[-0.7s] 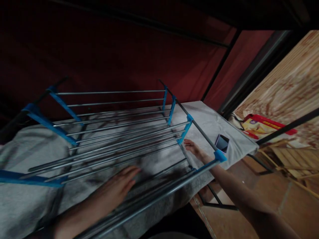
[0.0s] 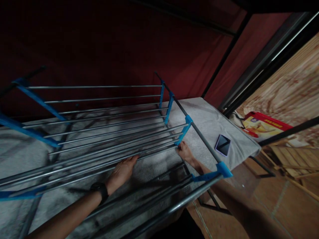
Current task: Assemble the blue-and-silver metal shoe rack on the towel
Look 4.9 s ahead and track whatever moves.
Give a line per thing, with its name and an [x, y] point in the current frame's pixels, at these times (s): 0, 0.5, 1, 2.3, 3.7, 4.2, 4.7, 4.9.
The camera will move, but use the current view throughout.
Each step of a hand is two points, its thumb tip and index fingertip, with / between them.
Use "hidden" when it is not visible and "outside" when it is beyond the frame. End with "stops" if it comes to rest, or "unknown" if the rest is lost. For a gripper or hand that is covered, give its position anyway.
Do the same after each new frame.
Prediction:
blue-and-silver metal shoe rack: [122, 139] hidden hidden [123, 141] [119, 153] [116, 156] stops

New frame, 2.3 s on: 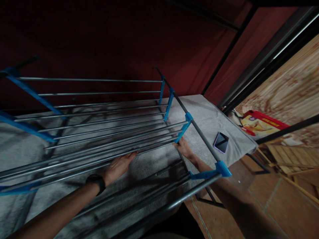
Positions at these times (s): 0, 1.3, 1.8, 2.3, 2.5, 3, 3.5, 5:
blue-and-silver metal shoe rack: [121, 137] [117, 149] [115, 151] [113, 152] [113, 151] [112, 150] [114, 152] [114, 153]
silver metal rod: [121, 159] [120, 160] [123, 160] [125, 159] [118, 163] [121, 163] [121, 164] [119, 167]

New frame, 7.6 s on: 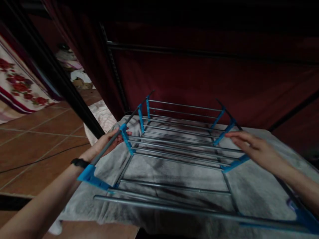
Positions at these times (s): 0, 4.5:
blue-and-silver metal shoe rack: [177, 149] [182, 153]
right hand: [235, 141]/[227, 137] [215, 214]/[206, 200]

